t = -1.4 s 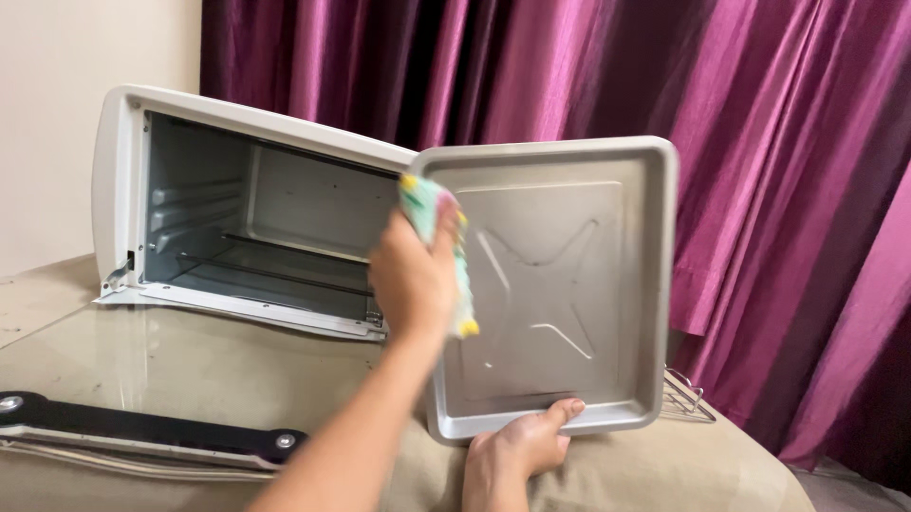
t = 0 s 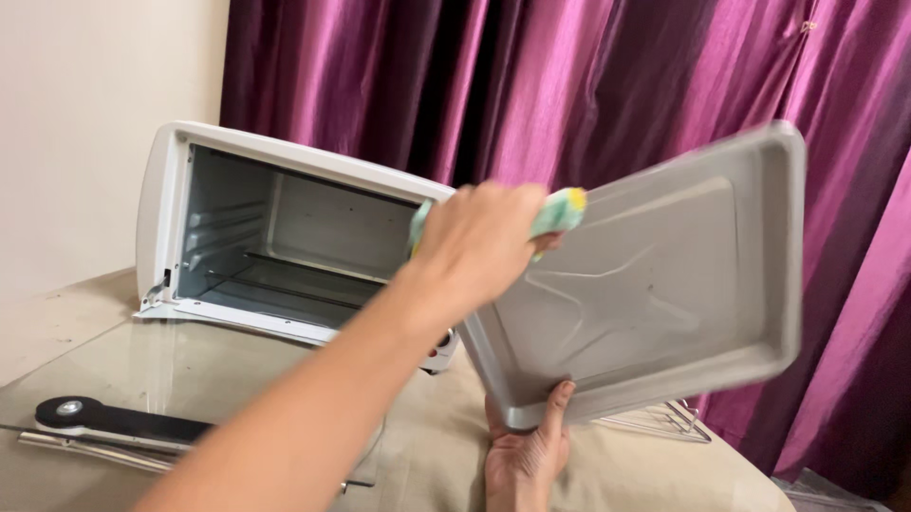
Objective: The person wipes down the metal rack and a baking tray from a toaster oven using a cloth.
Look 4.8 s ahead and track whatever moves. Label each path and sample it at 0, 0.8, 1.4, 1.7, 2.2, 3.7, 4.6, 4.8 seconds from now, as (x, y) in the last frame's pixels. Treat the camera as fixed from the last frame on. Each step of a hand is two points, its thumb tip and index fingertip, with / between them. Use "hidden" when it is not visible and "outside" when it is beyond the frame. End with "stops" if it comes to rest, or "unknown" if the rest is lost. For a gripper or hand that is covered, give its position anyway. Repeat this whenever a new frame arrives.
silver metal baking tray: (619, 284) (620, 343) (605, 339) (625, 321) (581, 303) (603, 315) (612, 320) (611, 322)
green and yellow cloth: (520, 216) (489, 367) (484, 376) (503, 335) (548, 177) (495, 378) (532, 233) (529, 234)
left hand: (556, 230)/(527, 218) (507, 333)/(482, 337) (505, 349)/(480, 344) (522, 325)/(493, 324) (562, 215)/(547, 181) (513, 367)/(491, 368) (557, 251)/(538, 230) (550, 248)/(526, 231)
right hand: (568, 388)/(553, 380) (596, 421)/(553, 405) (591, 422)/(549, 405) (585, 404)/(549, 386) (565, 395)/(554, 380) (584, 417)/(543, 394) (584, 410)/(560, 386) (583, 413)/(560, 388)

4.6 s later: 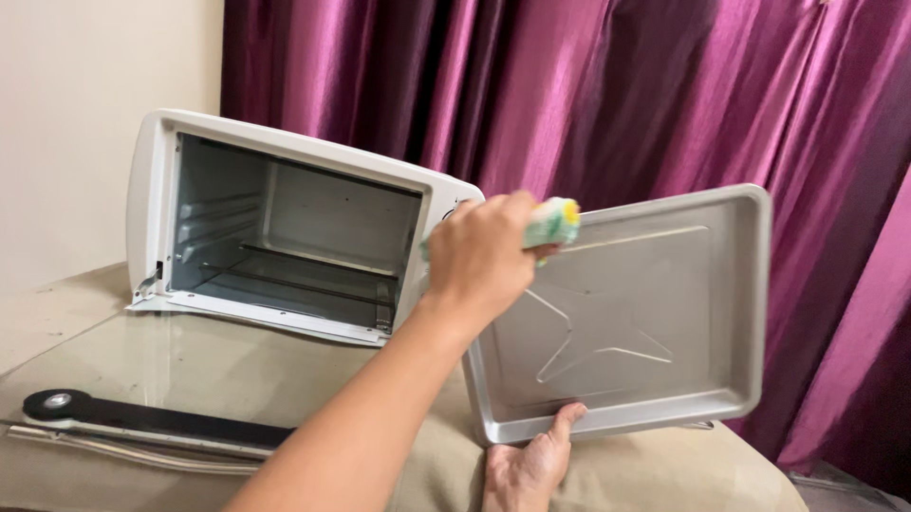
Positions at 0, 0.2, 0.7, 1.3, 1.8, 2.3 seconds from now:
silver metal baking tray: (612, 316) (611, 317) (626, 338) (627, 338) (630, 326) (573, 297)
green and yellow cloth: (530, 228) (527, 229) (496, 293) (530, 276) (501, 333) (533, 165)
left hand: (555, 246)/(535, 225) (548, 243)/(523, 226) (522, 273)/(498, 282) (551, 258)/(524, 251) (517, 329)/(495, 329) (549, 192)/(533, 164)
right hand: (584, 406)/(560, 382) (583, 409)/(560, 384) (587, 419)/(561, 392) (582, 417)/(555, 389) (578, 402)/(549, 380) (569, 396)/(553, 381)

